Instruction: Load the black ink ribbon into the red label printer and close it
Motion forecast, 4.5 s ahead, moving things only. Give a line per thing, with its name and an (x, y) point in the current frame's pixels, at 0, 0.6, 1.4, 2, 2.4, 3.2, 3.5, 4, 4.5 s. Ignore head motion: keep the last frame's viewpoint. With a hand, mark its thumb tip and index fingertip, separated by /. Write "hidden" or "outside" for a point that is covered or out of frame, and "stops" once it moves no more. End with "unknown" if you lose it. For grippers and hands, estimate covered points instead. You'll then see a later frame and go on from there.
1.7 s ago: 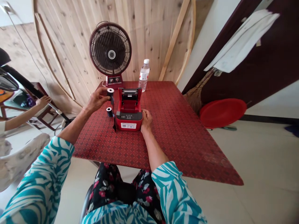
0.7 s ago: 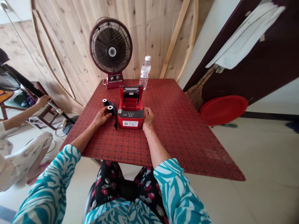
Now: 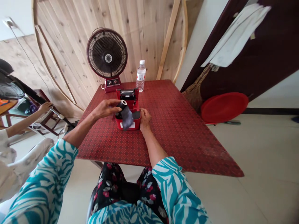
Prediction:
black ink ribbon roll: (121, 106) (126, 109) (128, 111) hidden hidden hidden hidden hidden hidden
left hand: (121, 110)/(122, 105) (126, 108)/(129, 108) (126, 114)/(129, 113) (128, 116)/(126, 114) (118, 114)/(122, 111) (117, 112)/(115, 115) stops
right hand: (141, 110)/(137, 109) (141, 109)/(137, 109) (144, 105)/(141, 103) (148, 99)/(137, 103) (145, 105)/(137, 106) (143, 112)/(139, 111) stops

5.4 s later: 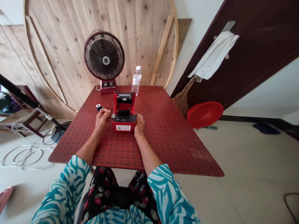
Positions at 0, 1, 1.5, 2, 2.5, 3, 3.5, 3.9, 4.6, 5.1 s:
black ink ribbon roll: (99, 108) (99, 108) (99, 108) (99, 108) (99, 108) (96, 100) (122, 109) (121, 111) (122, 116) (123, 114)
black ink ribbon roll: (124, 113) (124, 111) (124, 106) (94, 115) stops
left hand: (110, 111)/(108, 114) (120, 112)/(126, 112) (122, 109)/(125, 104) (96, 116)/(92, 112) (99, 110)/(99, 110) (97, 100)/(97, 92) (122, 113)/(126, 110) (121, 113)/(123, 116) (121, 117)/(122, 117) (119, 118)/(119, 115)
right hand: (139, 116)/(134, 114) (138, 116)/(134, 114) (136, 116)/(132, 115) (136, 115)/(132, 115) (137, 115)/(132, 115) (136, 115)/(132, 114) (136, 115)/(131, 115) (135, 115)/(131, 114) (139, 111)/(135, 110) (137, 95)/(130, 98)

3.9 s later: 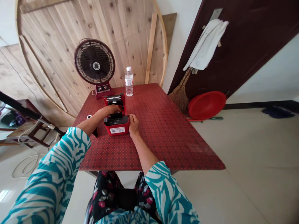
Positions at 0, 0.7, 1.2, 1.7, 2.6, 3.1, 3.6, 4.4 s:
left hand: (117, 116)/(119, 118) (114, 120)/(116, 120) (113, 120)/(114, 118) (105, 119)/(110, 116) (116, 130)/(109, 114) (116, 130)/(107, 114) (107, 119)/(106, 118) (107, 120)/(106, 117)
right hand: (130, 116)/(127, 116) (133, 111)/(130, 111) (129, 96)/(123, 100) (133, 110)/(125, 110) (131, 112)/(126, 111) unknown

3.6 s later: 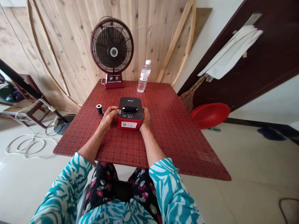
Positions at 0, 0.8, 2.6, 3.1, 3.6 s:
black ink ribbon roll: hidden (130, 107) (128, 107) (130, 101) (112, 104)
left hand: (119, 111)/(117, 109) (118, 112)/(117, 109) (125, 108)/(128, 111) (126, 104)/(129, 100) (111, 106)/(111, 102)

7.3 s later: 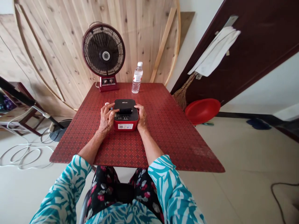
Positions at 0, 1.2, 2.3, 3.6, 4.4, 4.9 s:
black ink ribbon roll: hidden hidden (125, 110) (125, 109) (101, 109) (102, 109)
left hand: (113, 113)/(119, 111) (114, 114)/(113, 110) (114, 114)/(114, 109) (119, 110)/(125, 109) (102, 111)/(99, 108) (103, 106)/(102, 102)

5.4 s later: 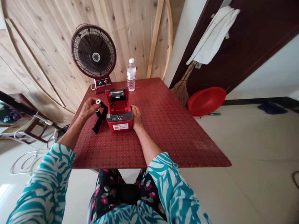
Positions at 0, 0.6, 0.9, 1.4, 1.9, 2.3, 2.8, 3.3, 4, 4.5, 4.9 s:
black ink ribbon roll: (100, 104) (118, 107) (118, 110) (119, 112) (119, 112) (119, 112) hidden hidden hidden hidden hidden
left hand: (100, 106)/(98, 103) (121, 110)/(122, 106) (119, 112)/(122, 114) (118, 111)/(118, 113) (117, 116)/(119, 116) (115, 115)/(116, 116) (108, 112)/(114, 113) (98, 110)/(106, 108) (108, 115)/(108, 109) stops
right hand: (133, 107)/(129, 106) (132, 107)/(129, 106) (132, 107)/(128, 105) (132, 107)/(129, 106) (135, 99)/(132, 100) (135, 90)/(127, 94) (137, 104)/(129, 107) (136, 106)/(130, 105) (134, 107)/(130, 107) stops

